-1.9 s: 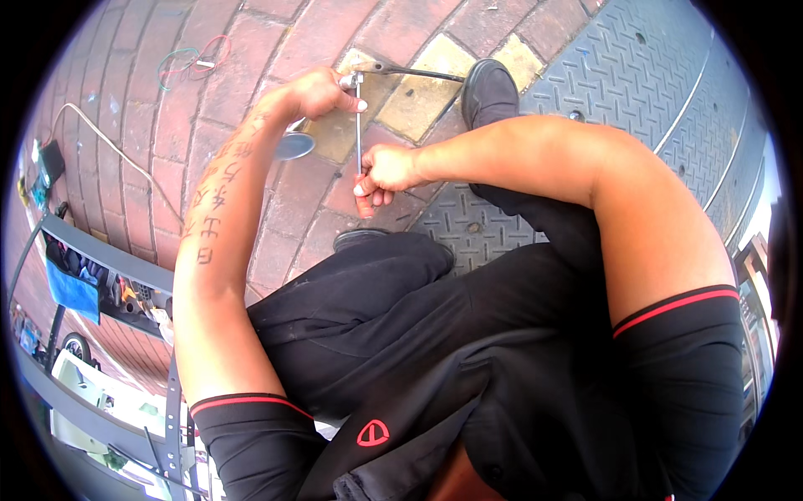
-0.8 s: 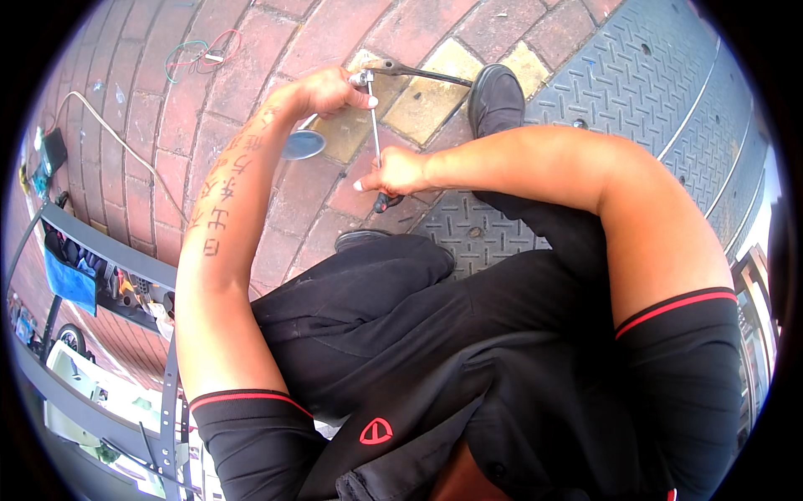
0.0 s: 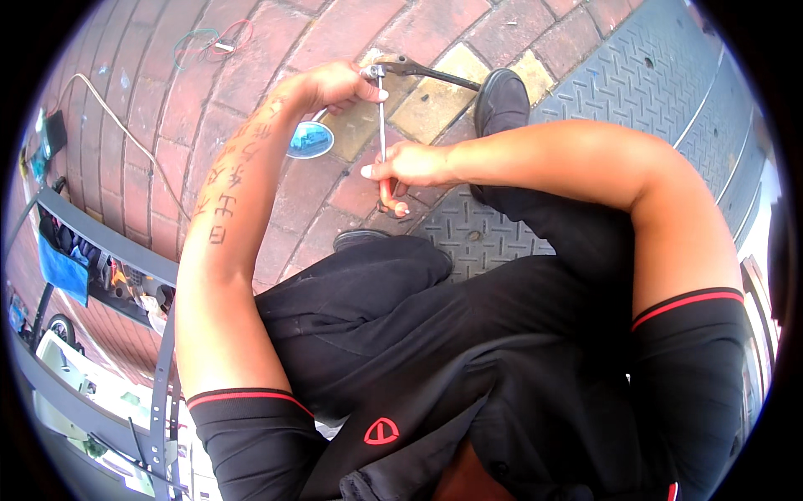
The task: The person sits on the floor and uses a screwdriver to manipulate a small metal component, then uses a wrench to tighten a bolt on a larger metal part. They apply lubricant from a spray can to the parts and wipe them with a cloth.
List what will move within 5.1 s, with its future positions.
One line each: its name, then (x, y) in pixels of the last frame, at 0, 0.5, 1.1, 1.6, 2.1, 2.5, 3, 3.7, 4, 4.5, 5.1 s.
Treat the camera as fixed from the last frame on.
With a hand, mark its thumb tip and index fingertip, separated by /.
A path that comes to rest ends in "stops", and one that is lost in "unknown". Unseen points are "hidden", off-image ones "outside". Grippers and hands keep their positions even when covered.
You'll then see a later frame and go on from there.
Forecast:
orange and black T-handle driver: (384, 163) (373, 147) (413, 98) (436, 58) (433, 50) (447, 71) (425, 53) (421, 47) (436, 67) (414, 47) (387, 53)
round chrome mirror with stem: (311, 130) (308, 114) (322, 110) (336, 108) (350, 103) (347, 106) (346, 105) (348, 106) (349, 105) (348, 109) (343, 110)
black adjustable wrench: (429, 73) (427, 61) (408, 64) stops
left hand: (386, 97)/(370, 98) (384, 69)/(370, 72) (387, 51)/(377, 69) (394, 48)/(383, 62) (396, 41)/(390, 61) stops
right hand: (365, 178)/(375, 191) (371, 149)/(356, 154) (403, 73)/(394, 79) (440, 72)/(445, 50) (483, 75)/(423, 53) (463, 109)/(455, 60) (470, 64)/outside (468, 62)/(422, 43) (448, 79)/(471, 61) (450, 48)/(414, 40) (433, 71)/(424, 17)

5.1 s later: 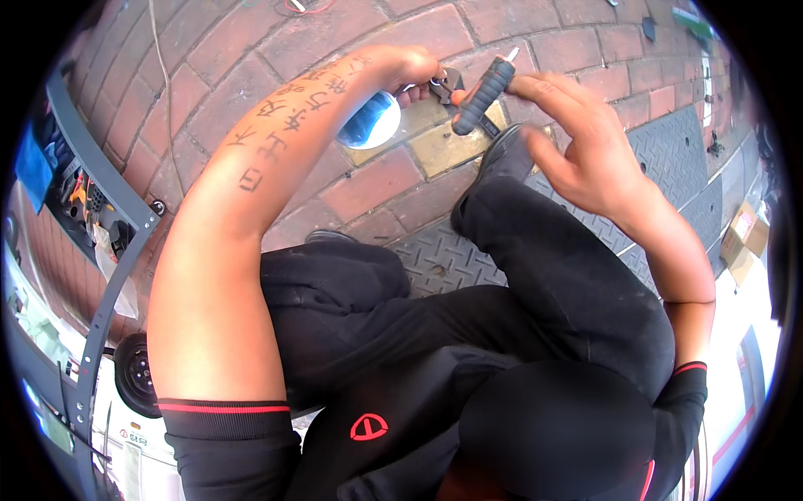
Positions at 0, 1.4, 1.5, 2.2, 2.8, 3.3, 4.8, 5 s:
orange and black T-handle driver: (477, 98) (509, 94) (513, 94) (496, 111) (513, 100) (508, 93) (514, 110) (523, 108)
right hand: (508, 131)/(519, 85) (549, 95)/(545, 37) (545, 102)/(538, 46) (515, 134)/(506, 94) (538, 89)/(501, 76) (536, 109)/(502, 85) (522, 121)/(528, 115) (539, 122)/(536, 116)

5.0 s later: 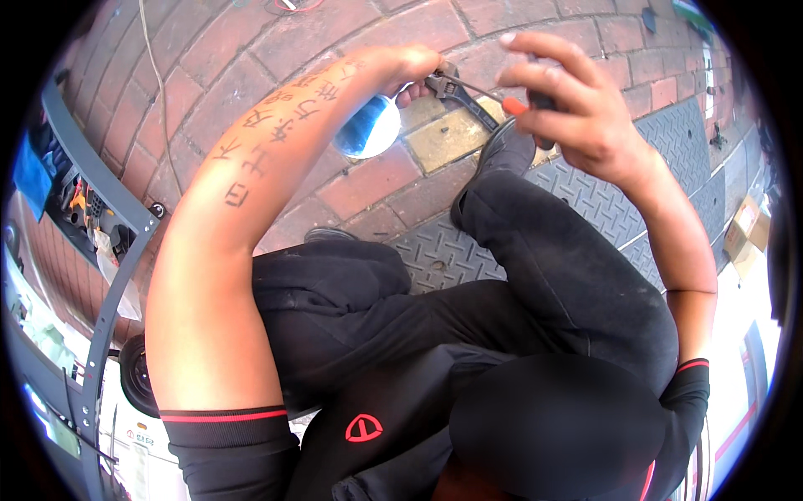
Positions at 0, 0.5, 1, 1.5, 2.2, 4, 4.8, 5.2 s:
orange and black T-handle driver: (516, 106) (625, 107) (586, 104) (496, 161) stops
round chrome mirror with stem: (371, 121) (346, 88) (231, 116) (300, 287) (257, 288) (242, 225) (244, 231) (246, 217)
silver hex adapter nut: hidden (441, 74) (441, 74) (435, 73) hidden (419, 85) outside outside
left hand: (450, 65)/(434, 84) (411, 8)/(405, 26) outside (214, 53)/(265, 57) (335, 234)/(307, 124) (317, 136)/(292, 67) (338, 142)/(305, 64) (320, 113)/(292, 61)
right hand: (536, 116)/(533, 110) (559, 61)/(565, 76) (499, 71)/(485, 56) (449, 89)/(445, 77) (435, 82)/(421, 72) (403, 119)/(351, 39) (446, 65)/outside outside

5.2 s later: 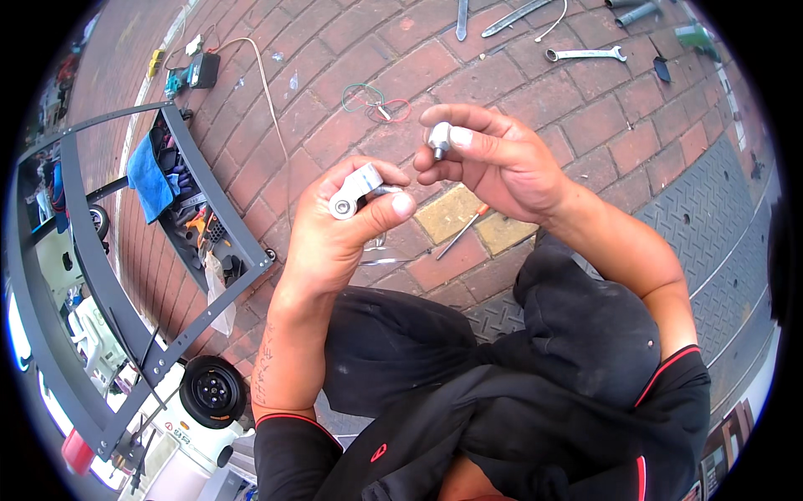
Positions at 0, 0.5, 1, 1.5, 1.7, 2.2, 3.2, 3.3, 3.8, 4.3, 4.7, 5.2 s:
silver hex adapter nut: (440, 138) (437, 145) (438, 158) (439, 171) (437, 178) (434, 192) (461, 190) (459, 191) (453, 208) (456, 210) (457, 211) (455, 198)
small socket-head bolt: hidden hidden hidden hidden hidden hidden (438, 160) (436, 160) (419, 182) (420, 185) (421, 186) (420, 180)
left hand: (412, 200)/(400, 176) (408, 198)/(398, 179) (408, 192)/(399, 177) (420, 197)/(409, 179) (420, 199)/(408, 179) (427, 202)/(417, 179) (419, 193)/(410, 167) (418, 191)/(410, 165) (414, 185)/(414, 169) (412, 186)/(414, 178) (411, 188)/(413, 180) (409, 185)/(409, 174)
right hand: (463, 132)/(423, 122) (462, 137)/(425, 126) (455, 162)/(427, 138) (454, 185)/(435, 152) (453, 188)/(433, 160) (439, 166)/(418, 184) (456, 149)/(438, 188) (455, 149)/(438, 189) (438, 163)/(432, 216) (440, 153)/(432, 221) (442, 150)/(431, 221) (440, 157)/(431, 203)

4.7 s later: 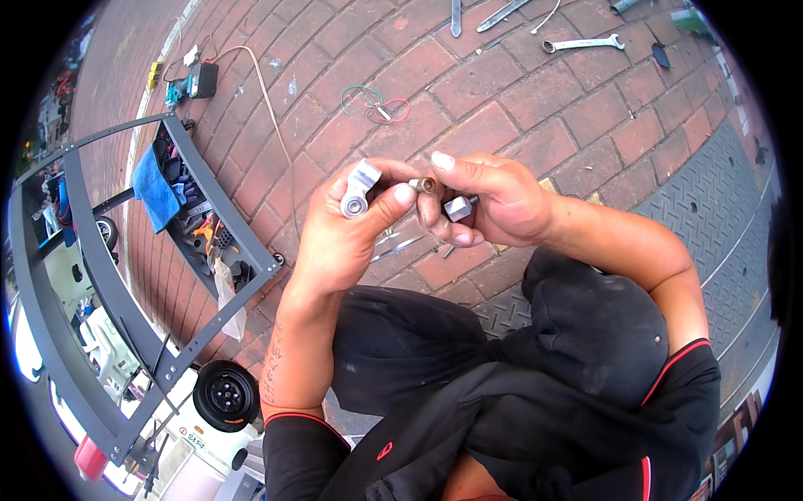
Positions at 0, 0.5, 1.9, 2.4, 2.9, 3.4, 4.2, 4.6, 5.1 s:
round chrome mirror with stem: (388, 233) (383, 230) (346, 239) (361, 297) (428, 416) hidden hidden hidden hidden
silver hex adapter nut: (459, 208) (457, 195) (134, 203) hidden hidden hidden hidden hidden hidden
left hand: (413, 188)/(415, 179) (411, 185)/(411, 174) (399, 234)/(407, 218) (397, 273)/(400, 262) (433, 414)/(433, 401) unknown
right hand: (442, 149)/(434, 219) (440, 156)/(434, 202) (110, 208)/(129, 210) unknown

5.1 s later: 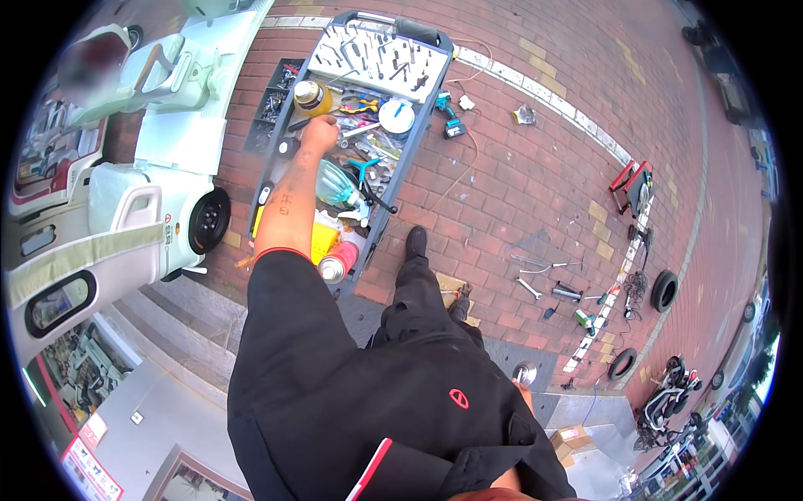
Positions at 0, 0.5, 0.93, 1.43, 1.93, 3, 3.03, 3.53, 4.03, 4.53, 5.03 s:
round chrome mirror with stem: (524, 376) (526, 367) (524, 355) (579, 362) (566, 431) (557, 445) (558, 444) (549, 440) (573, 413) (592, 395) (605, 364)
round chrome mirror with stem: (389, 119) (386, 118) (408, 137) (564, 327) (556, 430) (586, 431) (587, 430) (597, 419) (610, 417) (627, 396) (632, 370)
left hand: (335, 128)/(334, 123) (352, 136)/(347, 128) (368, 166)/(366, 159) (513, 320)/(516, 312) (528, 406)/(534, 400) (564, 415)/(567, 409) (564, 414)/(567, 407) (572, 412)/(570, 407) (595, 408)/(590, 409) (607, 387)/(603, 390) (610, 367)/(607, 370)
right hand: (514, 378)/(510, 389) (517, 369)/(511, 382) (513, 356)/(507, 367) (560, 361)/(546, 364) (562, 433)/(555, 425) (556, 443)/(555, 434) (556, 442)/(556, 433) (549, 438)/(549, 429) (572, 414)/(566, 411) (588, 399)/(580, 402) (603, 373)/(602, 371)

